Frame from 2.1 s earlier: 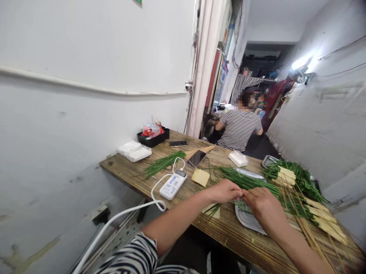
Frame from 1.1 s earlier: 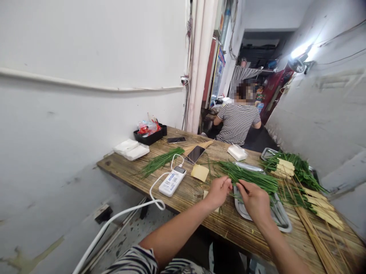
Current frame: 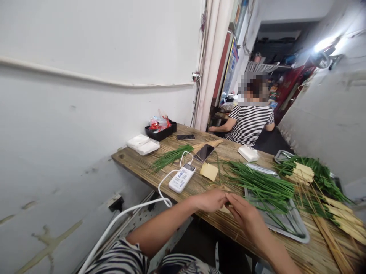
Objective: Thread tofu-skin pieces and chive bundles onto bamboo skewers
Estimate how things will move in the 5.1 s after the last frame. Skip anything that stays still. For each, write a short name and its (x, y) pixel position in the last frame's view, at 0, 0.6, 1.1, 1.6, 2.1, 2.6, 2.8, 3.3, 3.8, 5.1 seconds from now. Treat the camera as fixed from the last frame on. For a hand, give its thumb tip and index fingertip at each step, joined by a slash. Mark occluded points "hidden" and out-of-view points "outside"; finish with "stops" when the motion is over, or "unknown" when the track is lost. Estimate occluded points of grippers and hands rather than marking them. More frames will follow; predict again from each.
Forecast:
pale yellow tofu-skin piece: (225, 208) (225, 208) (225, 208) (225, 208) (225, 208) (225, 208) (225, 208) (225, 208) (222, 197) (219, 202)
left hand: (229, 201)/(224, 208) (236, 206)/(223, 212) (234, 205)/(233, 209) (223, 201)/(227, 203) (222, 205)/(224, 207) (222, 205)/(224, 207) (221, 206)/(223, 208) (223, 209)/(223, 209) (224, 206)/(224, 209) (219, 205)/(220, 206)
right hand: (232, 206)/(224, 197) (234, 207)/(225, 207) (237, 209)/(225, 199) (229, 204)/(223, 201) (227, 205)/(227, 211) (241, 207)/(236, 200) (235, 214)/(235, 218) (229, 209)/(229, 214) (225, 210)/(224, 201) (223, 207)/(221, 210)

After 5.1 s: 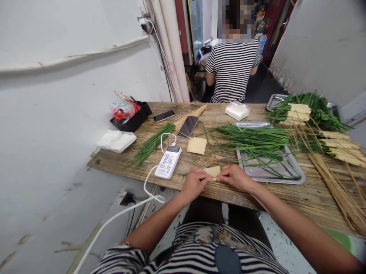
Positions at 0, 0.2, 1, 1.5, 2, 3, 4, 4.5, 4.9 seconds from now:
left hand: (212, 177)/(213, 178) (210, 176)/(213, 176) (213, 186)/(216, 181) (214, 184)/(216, 183) (211, 183)/(214, 182) (213, 180)/(214, 182) (213, 180)/(214, 179) (212, 179)/(215, 177) (210, 181)/(213, 179)

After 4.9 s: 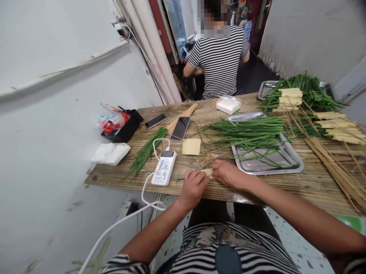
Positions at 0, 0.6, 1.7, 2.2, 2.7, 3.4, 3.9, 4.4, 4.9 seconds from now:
pale yellow tofu-skin piece: (207, 173) (208, 172) (207, 173) (207, 172) (207, 170) (208, 168) (212, 168) (209, 168) (213, 168)
left hand: (207, 182)/(210, 179) (208, 180)/(211, 178) (207, 181)/(210, 177) (207, 173)/(209, 176) (208, 178)/(212, 173) (210, 174)/(213, 171) (210, 171)/(214, 170) (209, 174)/(213, 170) (208, 174)/(214, 170)
right hand: (212, 176)/(219, 182) (212, 177)/(216, 181) (211, 177)/(214, 179) (211, 175)/(211, 176) (209, 172)/(213, 176) (210, 170)/(213, 173) (217, 170)/(215, 167) (213, 169)/(216, 171) (319, 177)/(306, 177)

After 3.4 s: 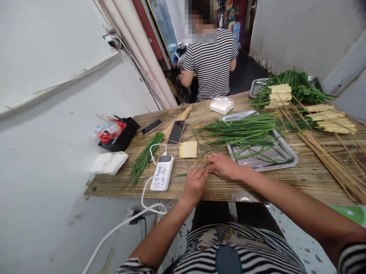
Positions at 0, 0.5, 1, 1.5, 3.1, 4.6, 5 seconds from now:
bamboo skewer: hidden hidden hidden hidden (268, 192) (225, 189) (225, 189)
right hand: (207, 172)/(210, 174) (214, 170)/(212, 168) (211, 170)/(213, 172) (310, 170)/(299, 170) (293, 222)/(286, 202) (246, 219)/(235, 205) (245, 218)/(235, 205)

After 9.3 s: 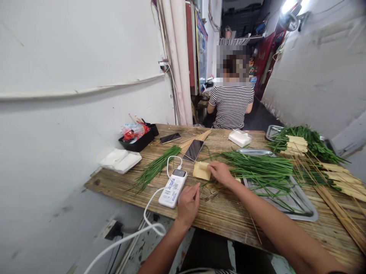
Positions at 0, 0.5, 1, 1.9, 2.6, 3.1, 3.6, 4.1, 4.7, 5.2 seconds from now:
pale yellow tofu-skin piece: (202, 170) (225, 204) (234, 212) stops
small chive bundle: hidden hidden hidden (275, 191) (289, 197) (303, 181) (312, 182) (281, 208) (282, 210) (276, 206)
left hand: (198, 189)/(202, 183) (213, 222)/(219, 211) (213, 226)/(219, 216) (214, 223)/(222, 216) (228, 230)/(238, 225) (289, 194)/(297, 188) (277, 189)/(281, 187) (309, 194)/(303, 204) (309, 202)/(302, 206) (301, 202)/(294, 207)

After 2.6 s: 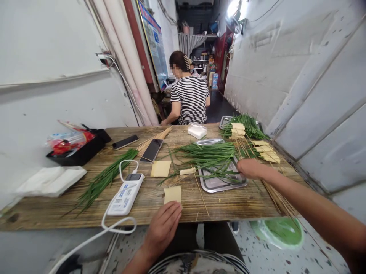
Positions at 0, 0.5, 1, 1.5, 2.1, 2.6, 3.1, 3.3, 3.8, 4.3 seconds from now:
small chive bundle: (230, 172) (233, 158) (238, 157) (211, 182) (212, 184) (209, 182) (211, 189) (215, 193) (209, 193) (212, 201)
left hand: (178, 215)/(185, 207) (218, 170)/(224, 164) (212, 169)/(217, 166) (227, 166)/(226, 175) (226, 172)/(226, 177) (221, 174)/(222, 179) (222, 170)/(220, 176) (226, 176)/(225, 184) (217, 174)/(216, 180) (223, 188)/(218, 195)
right hand: (243, 168)/(242, 171) (253, 154)/(254, 157) (264, 153)/(266, 159) (226, 175)/(223, 174) (236, 158)/(236, 165) (256, 144)/(257, 149) (231, 173)/(239, 188) (225, 171)/(231, 184) (242, 176)/(245, 189) (216, 190)/(221, 200)

